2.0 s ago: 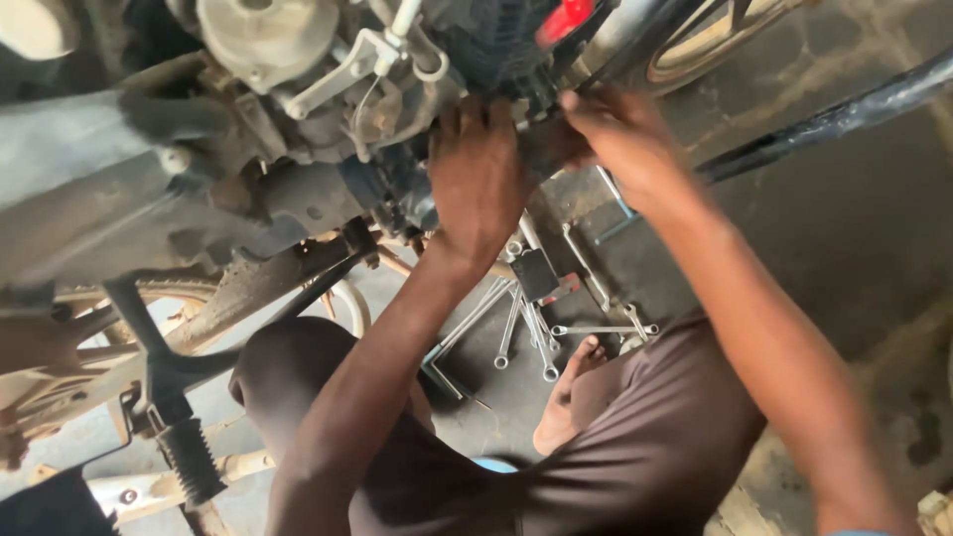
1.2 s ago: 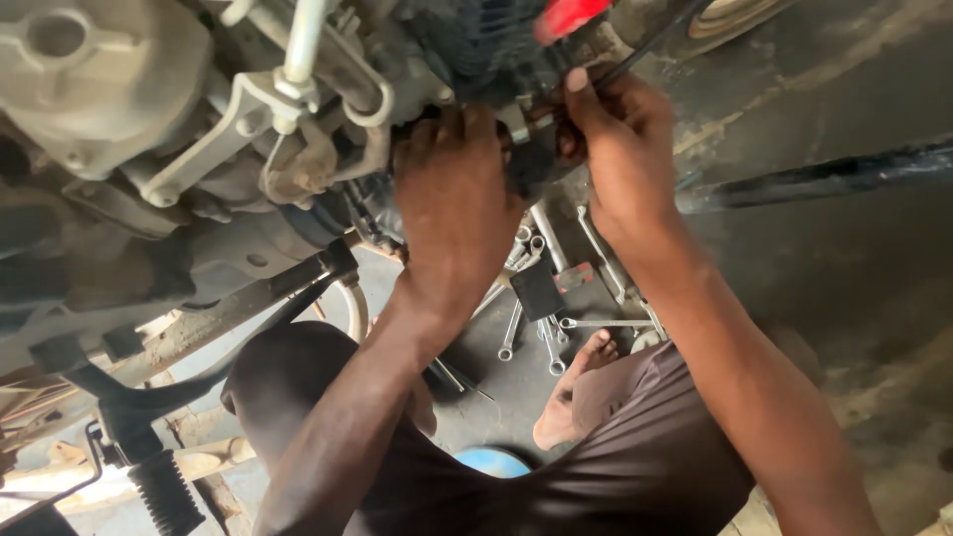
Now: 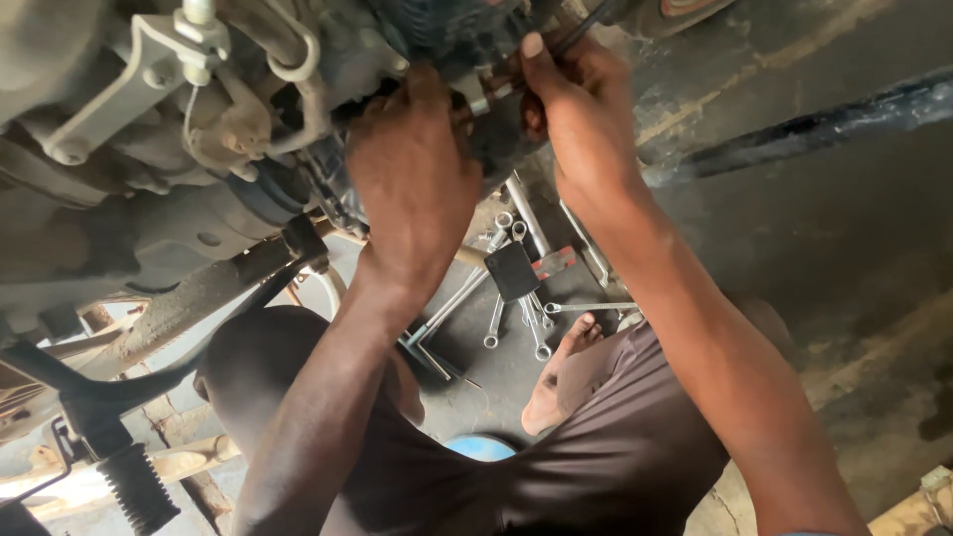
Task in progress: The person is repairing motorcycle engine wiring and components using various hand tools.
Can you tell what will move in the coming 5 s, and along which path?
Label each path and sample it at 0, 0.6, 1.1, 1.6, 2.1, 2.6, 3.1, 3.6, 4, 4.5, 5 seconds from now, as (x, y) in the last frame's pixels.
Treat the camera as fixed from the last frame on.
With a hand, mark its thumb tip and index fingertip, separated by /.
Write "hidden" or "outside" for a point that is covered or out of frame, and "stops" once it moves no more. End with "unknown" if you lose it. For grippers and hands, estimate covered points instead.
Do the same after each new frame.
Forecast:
black cable with rusty threaded adjuster: (560, 49) (553, 49) (552, 50) (524, 70) hidden hidden hidden hidden hidden hidden hidden
left hand: (449, 132)/(435, 94) (458, 151)/(439, 100) (455, 137)/(433, 98) (443, 144)/(424, 92) (425, 129)/(404, 113) (403, 190)/(374, 137) (392, 190)/(371, 144) (386, 190)/(364, 147) stops
right hand: (533, 38)/(521, 67) (527, 39)/(514, 71) (524, 40)/(513, 75) (526, 49)/(520, 66) (482, 151)/(472, 123) (451, 149)/(428, 107) (435, 142)/(422, 123) (435, 144)/(409, 123) (432, 142)/(412, 103) (441, 142)/(440, 120) (456, 130)/(436, 122)

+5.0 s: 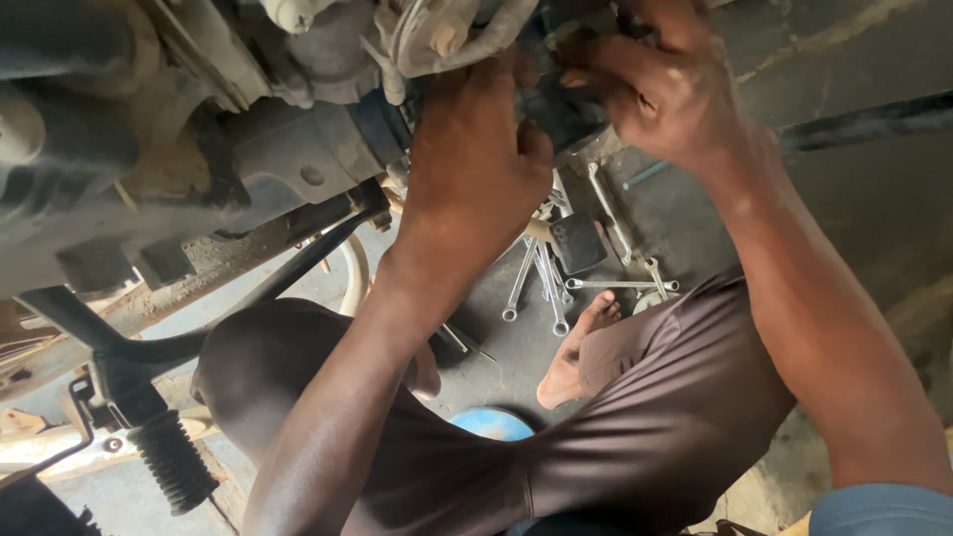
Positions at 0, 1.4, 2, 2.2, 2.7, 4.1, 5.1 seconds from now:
black cable with rusty threaded adjuster: hidden hidden hidden (701, 13) (714, 4) (651, 18) hidden
coiled steel cable wire: hidden hidden hidden hidden (550, 156) (509, 172) (550, 137)
left hand: (519, 127)/(517, 65) (523, 124)/(524, 66) (531, 123)/(537, 54) (544, 124)/(552, 57) (557, 159)/(537, 59) (493, 133)/(494, 135) (534, 90)/(532, 67)
right hand: (589, 70)/(578, 56) (576, 85)/(587, 63) (584, 82)/(586, 51) (586, 87)/(579, 40) (581, 93)/(585, 49) (525, 83)/(509, 62) (532, 76)/(515, 31)

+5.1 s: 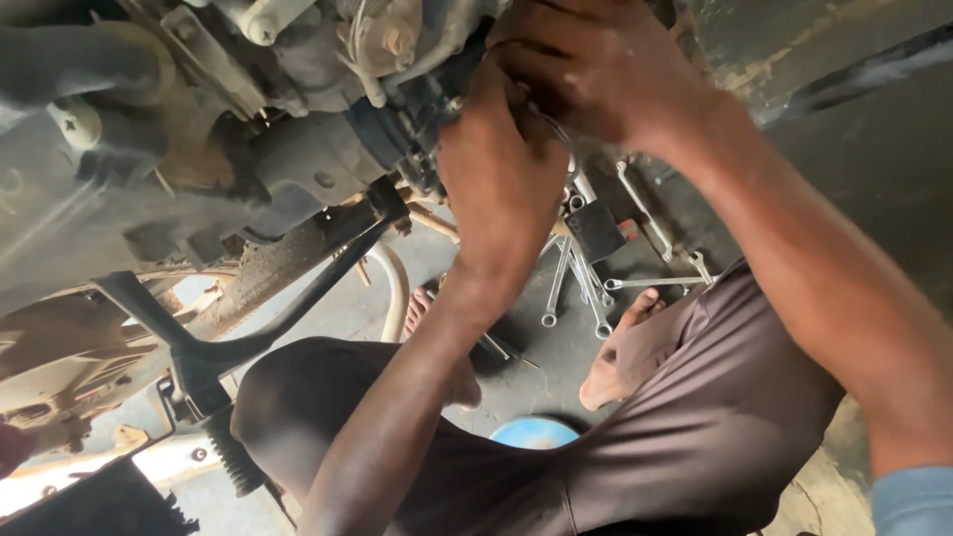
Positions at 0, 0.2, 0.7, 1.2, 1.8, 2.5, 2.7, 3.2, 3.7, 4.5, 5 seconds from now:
black cable with rusty threaded adjuster: hidden hidden hidden (650, 27) (688, 25) (690, 24) (688, 24) outside (720, 5) (712, 27) (717, 7)
coiled steel cable wire: (545, 146) (541, 146) (535, 125) (532, 145) (532, 153) (549, 172) (535, 169) (533, 168) (553, 129) (538, 155) (557, 139)
left hand: (524, 105)/(520, 85) (507, 132)/(508, 104) (513, 118)/(503, 66) (503, 118)/(503, 94) (501, 124)/(511, 111) (508, 132)/(516, 122) (498, 127)/(502, 122) (536, 110)/(515, 91) (559, 64)/(547, 41) (561, 75)/(542, 51) (545, 62)/(539, 38)
right hand: (524, 92)/(501, 54) (537, 85)/(521, 65) (538, 66)/(520, 41) (630, 43)/(643, 30) (644, 42)/(667, 26) outside/(714, 7) outside/(710, 15) outside outside (667, 38)/(645, 56) (680, 15)/(660, 30)

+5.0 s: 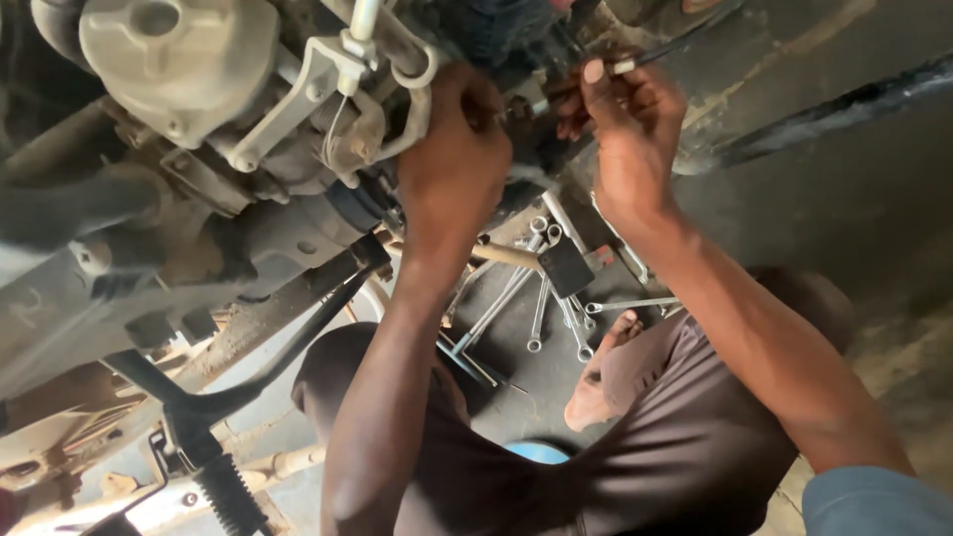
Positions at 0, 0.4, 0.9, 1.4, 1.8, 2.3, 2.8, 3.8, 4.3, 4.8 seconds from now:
black cable with rusty threaded adjuster: (625, 65) (627, 94) (610, 84) (575, 96) (520, 50) (562, 90) (504, 73) (546, 80) hidden hidden
coiled steel cable wire: (506, 182) (504, 200) (497, 187) (485, 235) (551, 208) (512, 243) (525, 234) (517, 233) (549, 110) (541, 129)
left hand: (488, 116)/(480, 96) (481, 112)/(473, 111) (456, 171)/(449, 125) (464, 247)/(474, 220) (537, 246)/(559, 231) (493, 257)/(508, 234) (495, 249)/(526, 239) (456, 237)/(456, 253) (483, 233)/(426, 202) (462, 220)/(454, 201)
right hand: (597, 72)/(585, 83) (590, 107)/(583, 121) (579, 94)/(561, 106) (545, 98)/(536, 115) (519, 37)/(511, 61) (533, 96)/(535, 117) (466, 77)/(473, 114) (500, 272)/(473, 230) (544, 65)/(527, 132) (524, 108)/(524, 149)

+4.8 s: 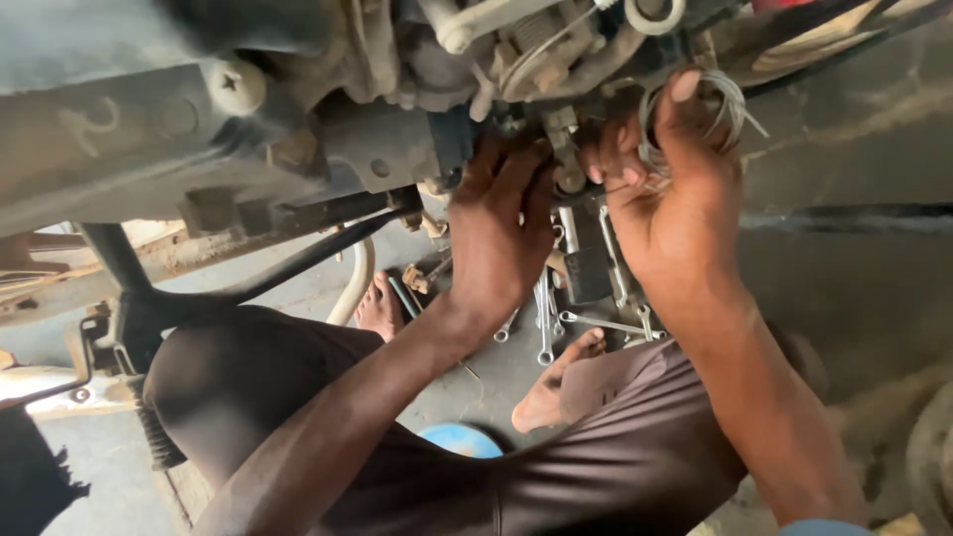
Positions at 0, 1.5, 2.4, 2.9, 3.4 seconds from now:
coiled steel cable wire: (694, 116) (752, 60) (720, 80) (730, 67) (732, 78)
left hand: (542, 177)/(547, 154) (611, 205)/(579, 131) (583, 158)/(564, 109) (662, 234)/(626, 154) (652, 209)/(643, 134)
right hand: (692, 86)/(662, 130) (750, 19)/(724, 64) (713, 39)/(712, 70) (724, 28)/(713, 40) (716, 39)/(710, 60)

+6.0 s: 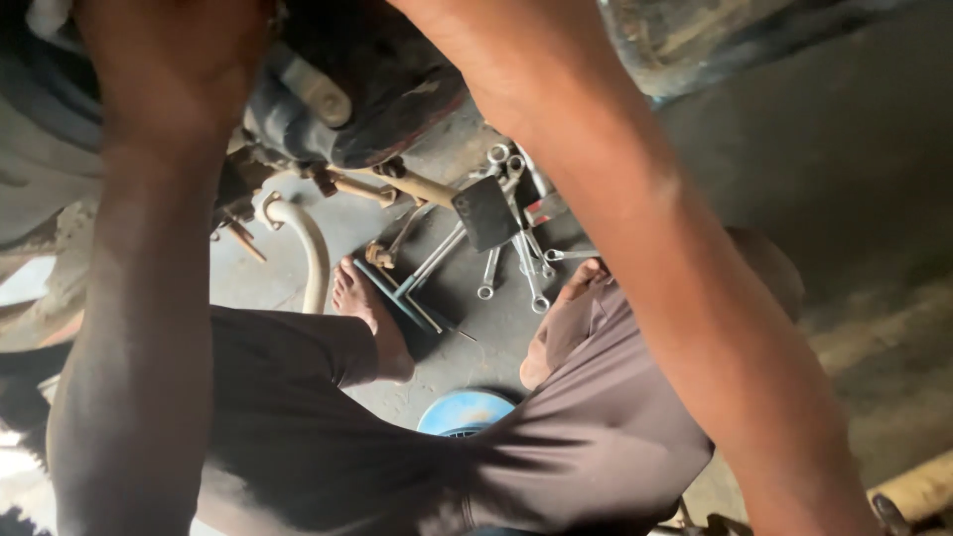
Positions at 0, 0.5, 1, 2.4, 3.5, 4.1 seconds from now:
red-handled screwdriver: hidden hidden hidden hidden (565, 90) (729, 271)
left hand: outside/(254, 5) (355, 2)/(342, 5) (475, 6)/outside outside outside outside

